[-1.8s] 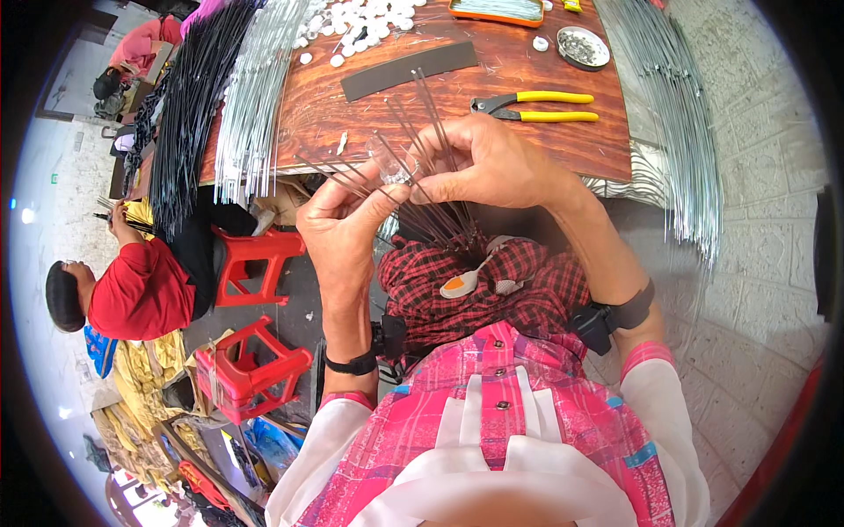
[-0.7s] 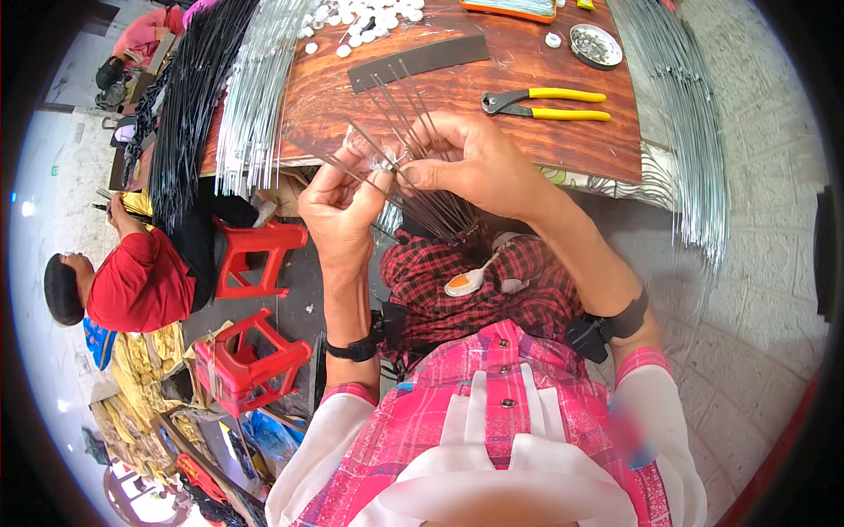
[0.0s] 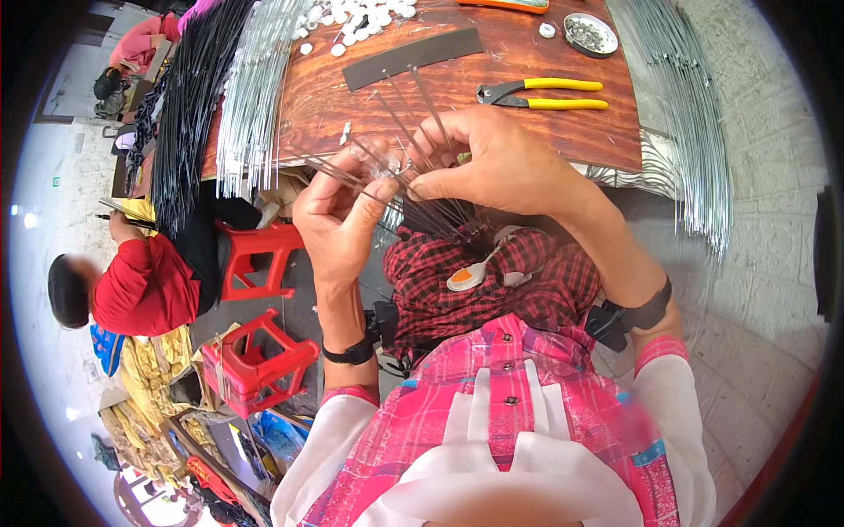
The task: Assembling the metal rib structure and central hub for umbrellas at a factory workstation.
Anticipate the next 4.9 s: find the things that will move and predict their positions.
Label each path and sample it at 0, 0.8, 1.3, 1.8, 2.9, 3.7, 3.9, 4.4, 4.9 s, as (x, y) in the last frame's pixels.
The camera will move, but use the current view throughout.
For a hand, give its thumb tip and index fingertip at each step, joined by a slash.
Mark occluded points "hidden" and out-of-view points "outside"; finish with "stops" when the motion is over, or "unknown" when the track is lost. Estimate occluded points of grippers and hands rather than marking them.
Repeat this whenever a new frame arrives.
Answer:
left hand: (391, 184)/(365, 144) (381, 179)/(361, 145) (372, 181)/(375, 130) (402, 194)/(390, 147) (380, 178)/(359, 144) (413, 194)/(368, 135) (398, 183)/(372, 138) (396, 183)/(365, 138) (397, 192)/(370, 147)
right hand: (421, 195)/(420, 175) (409, 179)/(412, 165) (417, 174)/(419, 161) (430, 188)/(419, 181) (409, 181)/(416, 174) (419, 175)/(426, 166) (420, 178)/(423, 173) (420, 183)/(435, 176) (422, 186)/(435, 177)

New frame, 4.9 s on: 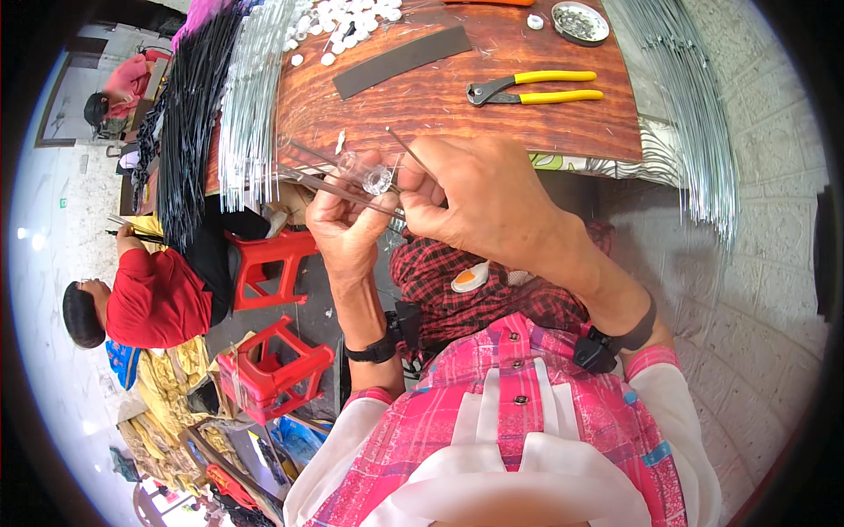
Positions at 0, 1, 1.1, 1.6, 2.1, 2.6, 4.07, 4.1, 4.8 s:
umbrella rib assembly with clear hub: (388, 196) (387, 192) (386, 192) (385, 191) (389, 191) (387, 188) (515, 151) (526, 150) (554, 157)
left hand: (392, 198)/(363, 155) (391, 184)/(361, 148) (392, 183)/(361, 146) (388, 188)/(357, 152) (389, 183)/(363, 143) (385, 182)/(358, 141) (482, 186)/(417, 97) (492, 196)/(428, 95) (521, 196)/(474, 107)
right hand: (415, 191)/(427, 181) (406, 190)/(418, 174) (402, 194)/(420, 180) (406, 192)/(427, 182) (405, 190)/(425, 182) (406, 191)/(418, 181) (527, 116)/(468, 121) (542, 112)/(480, 123) (559, 103)/(509, 122)

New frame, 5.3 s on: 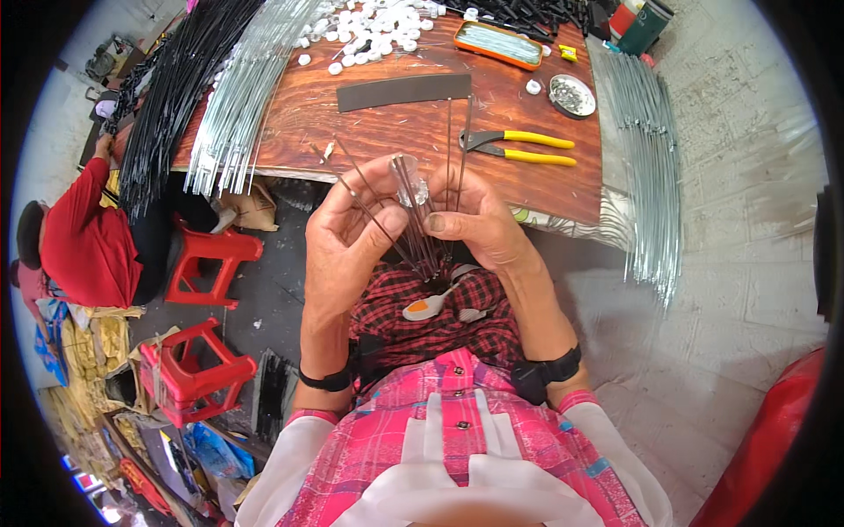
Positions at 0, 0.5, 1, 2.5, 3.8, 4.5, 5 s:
umbrella rib assembly with clear hub: (421, 220) (399, 234) (392, 237) (377, 229) (376, 225) (370, 221) (368, 221)
left hand: (409, 212)/(388, 156) (385, 226)/(383, 191) (377, 232)/(374, 190) (359, 204)/(356, 186) (362, 212)/(352, 188) (362, 219)/(350, 186) (358, 217)/(346, 179)
right hand: (433, 220)/(422, 193) (413, 232)/(415, 217) (405, 241)/(406, 222) (387, 235)/(390, 220) (385, 229)/(389, 219) (380, 228)/(383, 219) (385, 226)/(384, 214)

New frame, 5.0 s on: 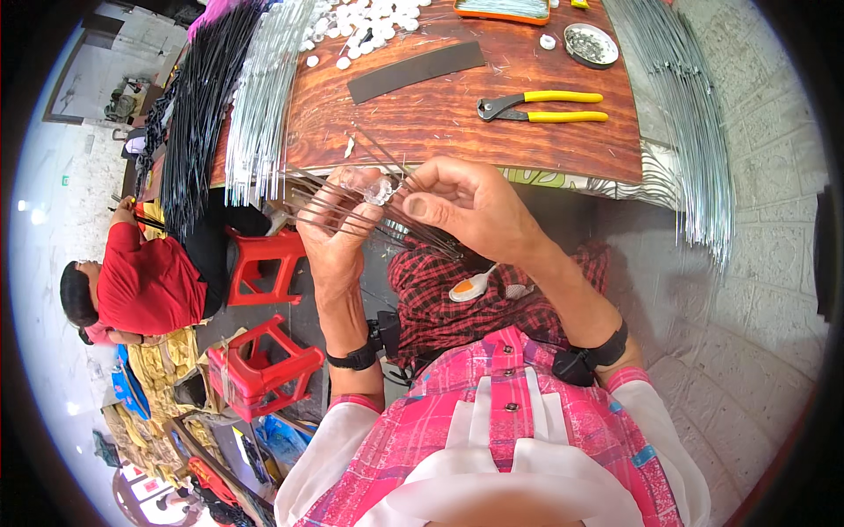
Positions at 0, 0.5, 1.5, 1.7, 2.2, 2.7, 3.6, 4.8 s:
umbrella rib assembly with clear hub: (392, 211) (392, 211) (382, 221) (383, 220) (384, 222) (379, 233) (338, 270) (404, 211)
left hand: (381, 209)/(365, 173) (380, 208)/(361, 171) (373, 224)/(367, 199) (371, 218)/(365, 203) (375, 220)/(364, 209) (367, 239)/(363, 216) (315, 249)/(318, 262) (388, 199)/(384, 174)
right hand: (406, 214)/(406, 202) (406, 205)/(412, 205) (409, 212)/(403, 210) (407, 220)/(404, 212) (406, 223)/(408, 212) (400, 226)/(400, 224) (364, 281)/(378, 271) (413, 216)/(413, 202)

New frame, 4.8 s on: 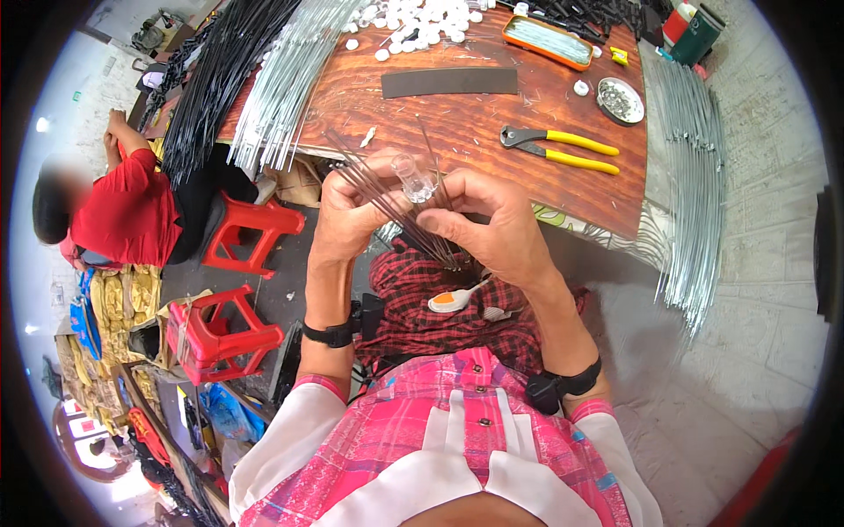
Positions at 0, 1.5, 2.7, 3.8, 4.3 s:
umbrella rib assembly with clear hub: (415, 213) (453, 197) (442, 195) (433, 203) (427, 205)
left hand: (404, 198)/(404, 173) (435, 158)/(446, 146) (425, 161)/(435, 148) (413, 172)/(425, 155) (418, 206)/(419, 166)
right hand: (424, 220)/(427, 207) (450, 195)/(446, 181) (442, 200)/(443, 193) (435, 213)/(435, 202) (431, 215)/(430, 203)

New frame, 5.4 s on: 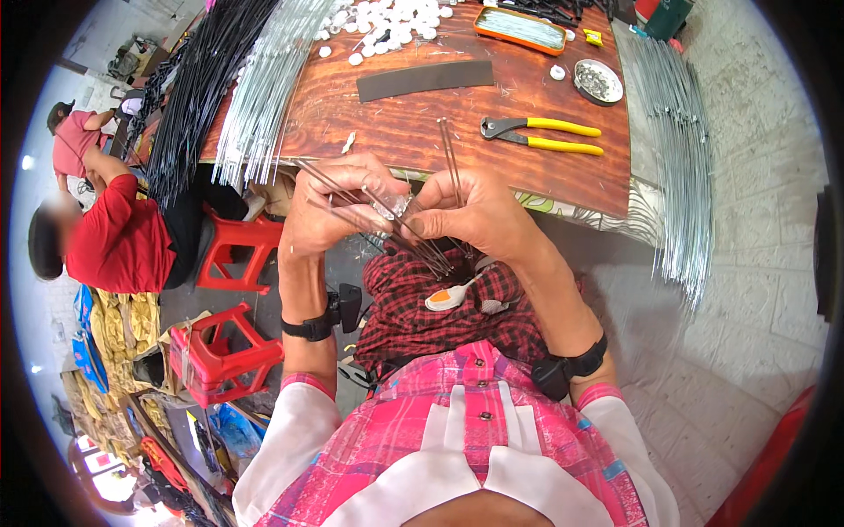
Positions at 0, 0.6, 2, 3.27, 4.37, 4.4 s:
umbrella rib assembly with clear hub: (400, 220) (393, 222) (377, 205) (370, 204) (379, 214) (380, 217)
left hand: (393, 234)/(397, 190) (371, 248)/(386, 196) (370, 195)/(350, 157) (370, 197)/(350, 162) (372, 221)/(372, 178) (367, 229)/(373, 184)
right hand: (410, 227)/(412, 219) (403, 227)/(404, 221) (404, 198)/(396, 200) (391, 208)/(408, 204) (402, 212)/(417, 197) (398, 213)/(413, 194)

